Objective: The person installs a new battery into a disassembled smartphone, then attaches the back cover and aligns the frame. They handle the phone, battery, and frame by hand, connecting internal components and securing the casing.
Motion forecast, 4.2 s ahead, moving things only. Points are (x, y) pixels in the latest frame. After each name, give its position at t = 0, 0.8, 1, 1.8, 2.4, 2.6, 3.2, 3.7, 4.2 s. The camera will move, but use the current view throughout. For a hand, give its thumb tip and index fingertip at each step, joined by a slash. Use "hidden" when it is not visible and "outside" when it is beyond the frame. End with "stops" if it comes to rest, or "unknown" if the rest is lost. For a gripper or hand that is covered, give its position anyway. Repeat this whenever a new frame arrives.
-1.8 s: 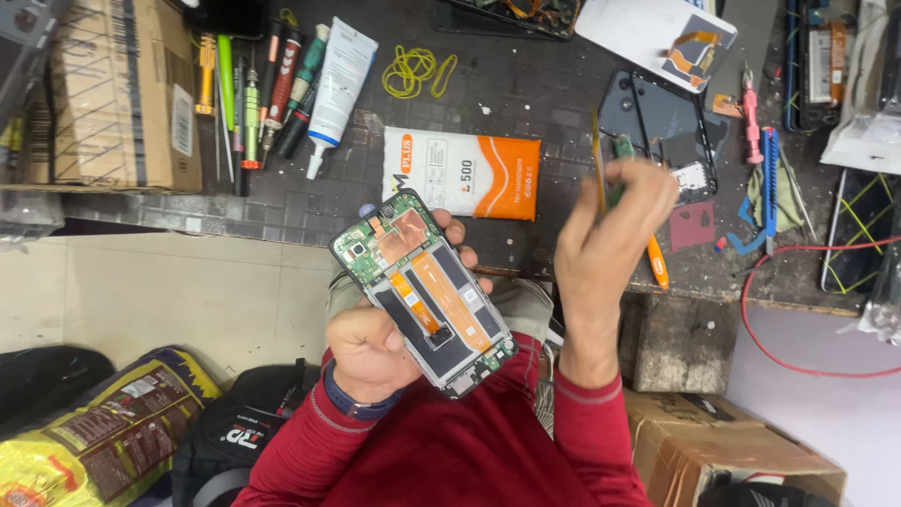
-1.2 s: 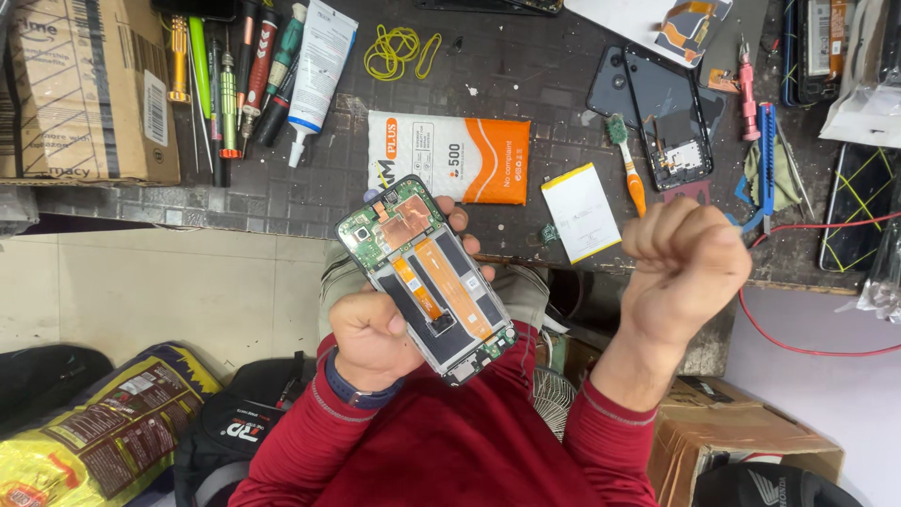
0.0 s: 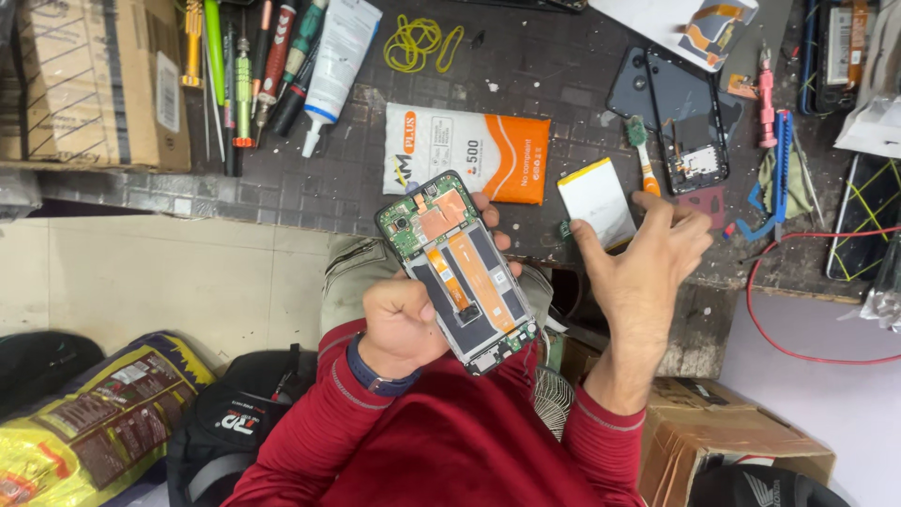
smartphone with its back removed: (455, 272) (471, 255) (470, 256) (475, 259) (481, 256) (479, 256) (483, 260) (478, 261) (494, 272)
silver phone battery with yellow edges: (597, 207) (660, 246) (673, 261) (581, 296) (503, 292) (501, 290) (497, 290) (493, 290) (502, 299)
left hand: (419, 313)/(479, 200) (439, 290)/(491, 184) (435, 290)/(486, 184) (449, 300)/(496, 191) (452, 306)/(505, 197) (454, 302)/(506, 195) (450, 301)/(512, 200) (451, 302)/(510, 199) (495, 282)/(538, 213)
right hand: (577, 227)/(643, 197) (650, 246)/(634, 207) (683, 268)/(647, 218) (586, 310)/(624, 262) (514, 303)/(538, 245) (514, 299)/(532, 244) (502, 307)/(538, 250) (499, 305)/(546, 259) (531, 302)/(546, 274)

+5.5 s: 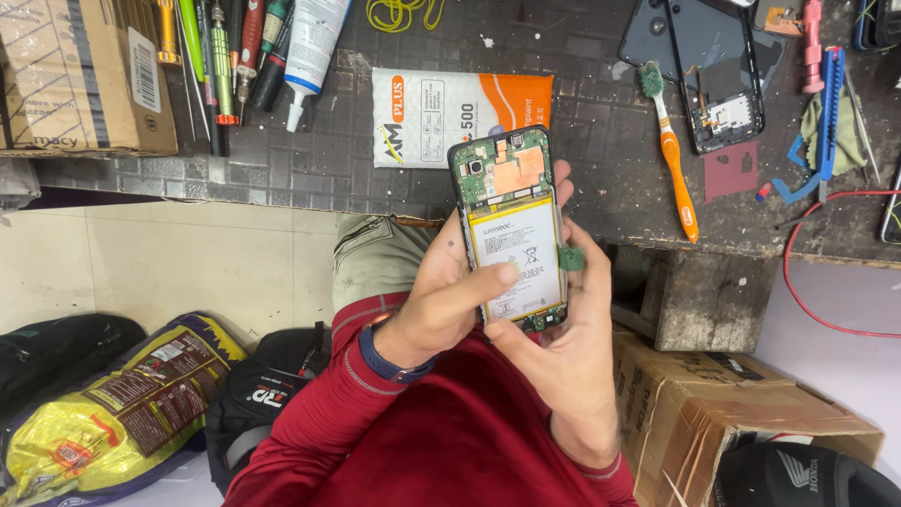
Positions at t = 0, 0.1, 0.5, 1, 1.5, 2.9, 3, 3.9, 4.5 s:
smartphone with its back removed: (508, 232) (509, 232) (510, 230) (485, 214) (484, 214) (502, 232) (498, 229) (504, 245) (510, 250)
silver phone battery with yellow edges: (517, 261) (516, 260) (518, 258) (498, 239) (498, 240) (509, 259) (506, 256) (512, 275) (513, 285)
left hand: (514, 268)/(528, 164) (500, 259)/(530, 162) (504, 240)/(529, 163) (484, 229)/(489, 149) (440, 214)/(491, 150) (483, 221)/(517, 154) (479, 224)/(515, 150) (497, 276)/(525, 174) (508, 276)/(531, 200)
right hand: (494, 318)/(564, 224) (488, 321)/(563, 224) (497, 301)/(573, 228) (473, 349)/(484, 302) (452, 356)/(478, 278) (550, 345)/(582, 260) (544, 344)/(585, 260) (617, 321)/(594, 241) (572, 311)/(558, 217)

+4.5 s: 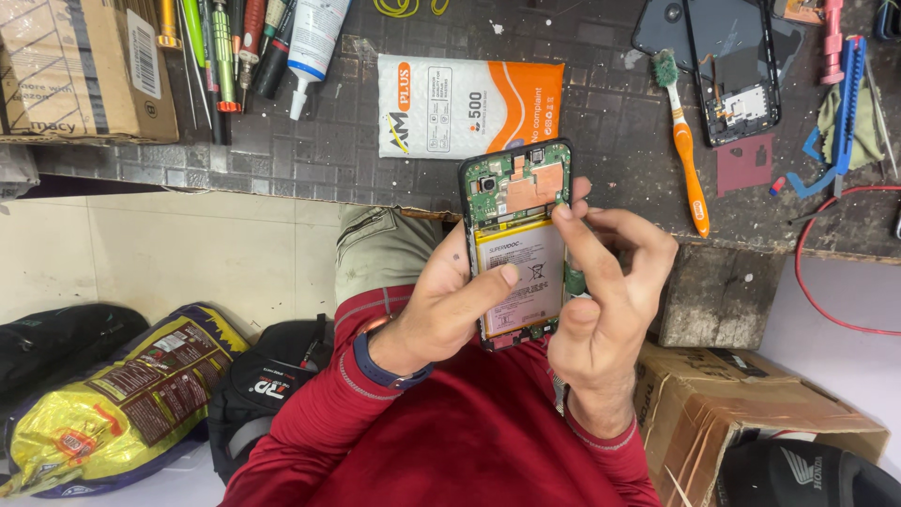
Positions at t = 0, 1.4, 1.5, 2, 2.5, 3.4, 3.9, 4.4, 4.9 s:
smartphone with its back removed: (517, 244) (502, 244) (500, 241) (491, 243) (494, 244) (522, 265) (509, 252) stops
silver phone battery with yellow edges: (520, 279) (508, 275) (506, 274) (497, 272) (498, 276) (516, 291) (509, 282) stops
left hand: (514, 270)/(539, 193) (505, 258)/(534, 179) (505, 258)/(530, 180) (555, 299)/(516, 198) (538, 274)/(511, 193) (551, 313)/(526, 198) (541, 286)/(515, 191) (541, 276)/(515, 190) (537, 274)/(512, 194)
right hand: (581, 306)/(566, 210) (574, 295)/(581, 263) (563, 298)/(577, 261) (529, 297)/(559, 263) (560, 295)/(575, 254) (556, 252)/(579, 245) (584, 260)/(568, 224) (539, 295)/(559, 233) (536, 330)/(566, 230)

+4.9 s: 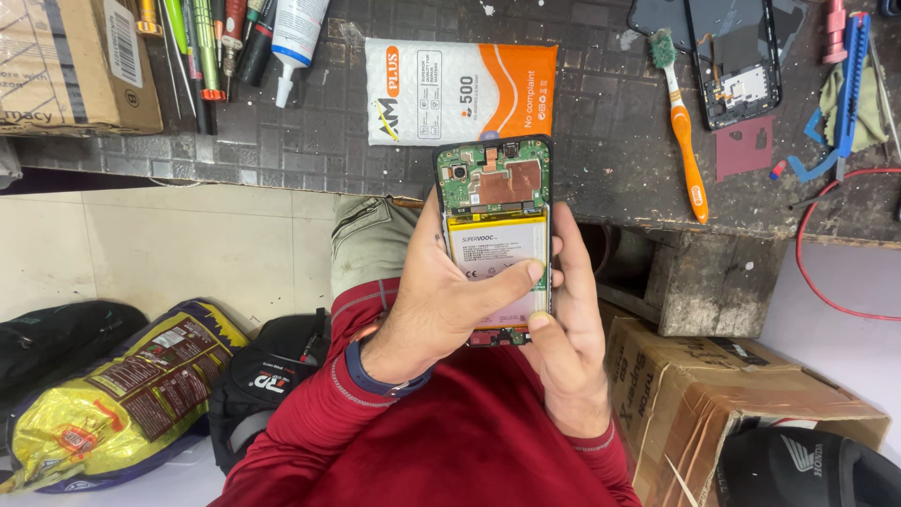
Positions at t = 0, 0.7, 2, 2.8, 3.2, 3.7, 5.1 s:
smartphone with its back removed: (497, 241) (507, 245) (516, 262) (541, 309) (540, 310) (514, 247) (510, 251)
silver phone battery with yellow edges: (498, 270) (508, 277) (526, 291) hidden hidden hidden hidden
left hand: (533, 263)/(506, 182) (524, 268)/(513, 182) (445, 235)/(520, 207) (509, 286)/(541, 258) (514, 286)/(537, 257) (487, 197)/(521, 194) (502, 216)/(521, 213)
right hand: (533, 321)/(562, 218) (562, 287)/(567, 219) (566, 286)/(540, 262) (541, 310)/(523, 332) (544, 309)/(514, 329) (521, 283)/(497, 286) (549, 261)/(549, 261)

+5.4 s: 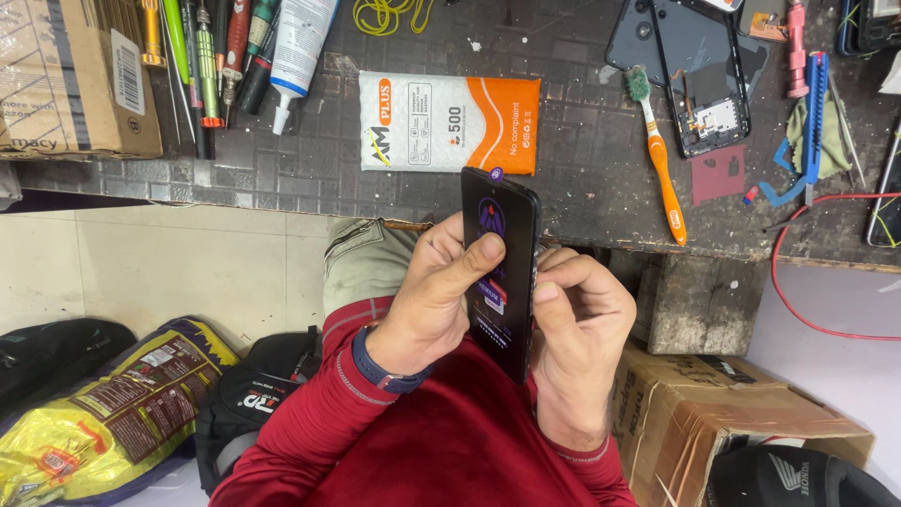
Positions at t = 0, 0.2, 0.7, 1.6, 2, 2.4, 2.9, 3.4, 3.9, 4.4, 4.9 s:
smartphone with its back removed: (500, 273) (501, 274) (497, 271) (502, 273) (503, 275) (501, 274) (500, 271) (492, 262) (485, 244) stops
left hand: (493, 240)/(506, 240) (493, 241)/(509, 239) (494, 236)/(507, 235) (496, 239)/(515, 239) (497, 240)/(514, 240) (496, 241)/(509, 240) (497, 236)/(513, 234) (490, 224)/(504, 222) (482, 201)/(497, 205) (475, 197)/(487, 203) (474, 197)/(489, 203)
right hand: (535, 282)/(537, 288) (535, 282)/(538, 288) (532, 277)/(539, 285) (538, 282)/(541, 290) (539, 283)/(541, 293) (536, 282)/(542, 291) (537, 277)/(543, 289) (531, 258)/(535, 273) (522, 236)/(523, 250) stops

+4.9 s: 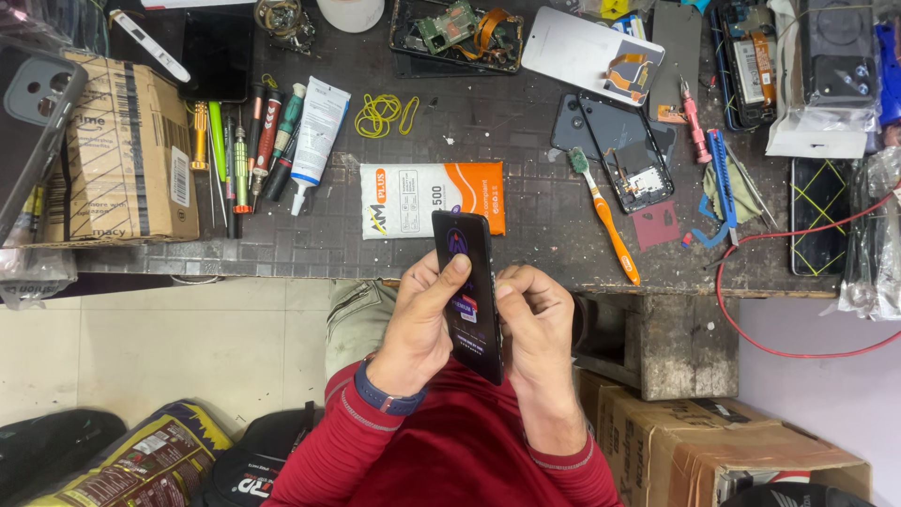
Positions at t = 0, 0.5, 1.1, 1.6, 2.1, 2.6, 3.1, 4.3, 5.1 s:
smartphone with its back removed: (469, 296) (469, 294) (470, 293) (468, 294) (469, 295) (454, 277) (484, 274) (512, 282) (513, 288)
left hand: (459, 258)/(473, 262) (460, 257)/(473, 259) (462, 257)/(475, 260) (460, 256)/(473, 259) (461, 258)/(473, 264) (439, 248)/(455, 239) (456, 269)/(477, 242) (494, 294)/(490, 251) (480, 304)/(478, 290)
right hand: (500, 286)/(502, 298) (498, 283)/(501, 296) (500, 283)/(503, 297) (499, 283)/(502, 298) (499, 285)/(502, 300) (487, 308)/(491, 290) (506, 303)/(503, 283) (515, 304)/(514, 278) (515, 313)/(517, 288)

